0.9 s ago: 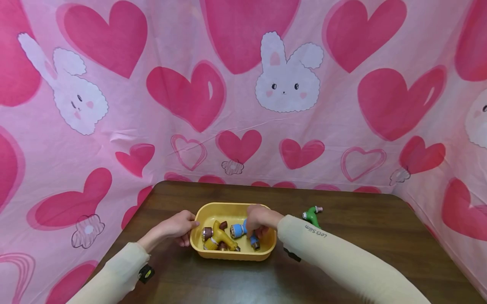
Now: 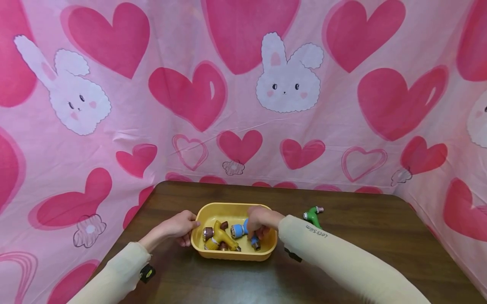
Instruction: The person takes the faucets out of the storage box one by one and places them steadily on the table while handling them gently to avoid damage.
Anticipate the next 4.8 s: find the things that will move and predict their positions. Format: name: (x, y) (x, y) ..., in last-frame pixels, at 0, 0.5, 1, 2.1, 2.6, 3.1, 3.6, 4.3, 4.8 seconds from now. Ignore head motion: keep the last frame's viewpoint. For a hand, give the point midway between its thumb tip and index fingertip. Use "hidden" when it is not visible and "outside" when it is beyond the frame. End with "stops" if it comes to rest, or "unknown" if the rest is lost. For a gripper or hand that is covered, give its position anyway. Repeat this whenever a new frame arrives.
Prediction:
blue plastic faucet: (247, 231) (247, 231) (248, 231) (249, 230) (250, 229) (251, 228) (251, 228) (255, 224) (259, 222)
right hand: (250, 237) (250, 238) (251, 236) (253, 235) (254, 234) (256, 234) (257, 233) (262, 230) (266, 229)

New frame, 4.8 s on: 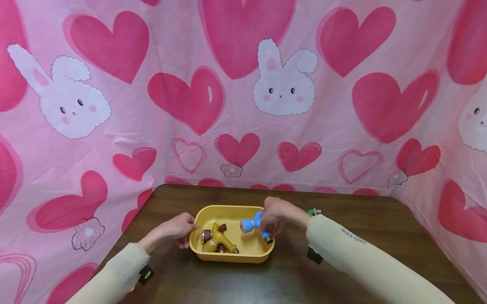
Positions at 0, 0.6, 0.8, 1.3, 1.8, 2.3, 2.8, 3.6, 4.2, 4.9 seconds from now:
blue plastic faucet: (256, 225) (262, 223) (263, 223) (267, 222) (272, 222) (277, 223) (281, 222) (290, 224) (291, 223) (296, 225)
right hand: (263, 232) (269, 231) (269, 231) (273, 230) (278, 230) (283, 231) (288, 231) (296, 233) (298, 233) (303, 236)

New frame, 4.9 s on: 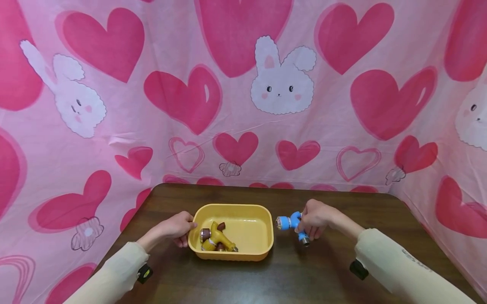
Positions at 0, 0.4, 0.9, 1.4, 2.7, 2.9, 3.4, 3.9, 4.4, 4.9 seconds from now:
blue plastic faucet: (294, 224) (298, 225) (302, 225) (306, 225) (317, 225) (319, 225) (322, 226) (325, 227) (329, 228) (332, 227)
right hand: (302, 235) (305, 236) (309, 237) (314, 236) (326, 236) (328, 237) (331, 237) (334, 237) (340, 239) (343, 238)

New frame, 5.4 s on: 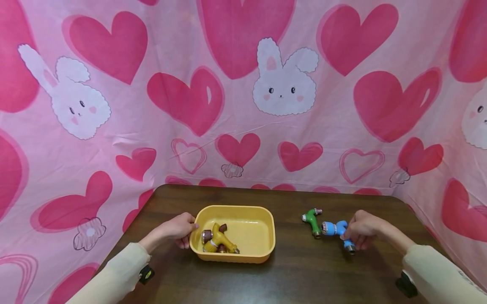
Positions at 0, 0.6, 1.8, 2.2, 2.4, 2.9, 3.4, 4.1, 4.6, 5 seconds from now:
blue plastic faucet: (340, 231) (345, 232) (352, 230) (353, 229) (354, 229) (355, 226) (354, 224) stops
right hand: (351, 242) (355, 243) (362, 241) (363, 239) (364, 238) (364, 235) (362, 233) stops

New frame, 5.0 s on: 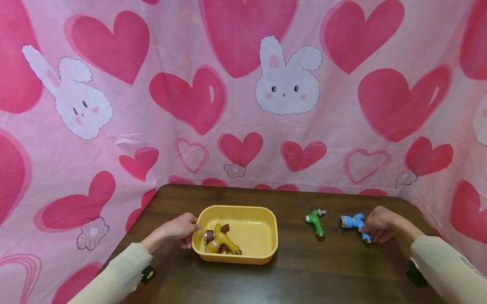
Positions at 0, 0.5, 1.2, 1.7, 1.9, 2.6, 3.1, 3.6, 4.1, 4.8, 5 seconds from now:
right hand: (366, 233) (366, 233) (365, 234) (365, 233) (365, 230) (359, 228) (352, 231) (347, 233) (340, 237) (333, 239) (330, 240)

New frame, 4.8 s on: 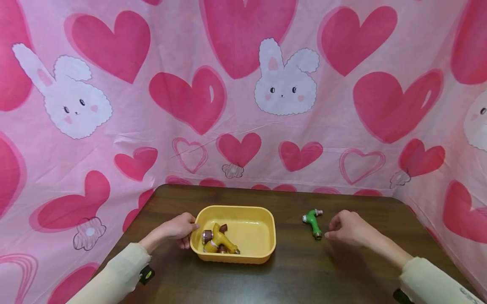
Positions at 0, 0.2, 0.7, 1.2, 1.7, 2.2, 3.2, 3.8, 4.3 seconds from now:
right hand: (330, 237) (328, 238) (321, 240) (316, 242) (308, 242) (299, 244) (285, 244) (278, 243) (271, 239)

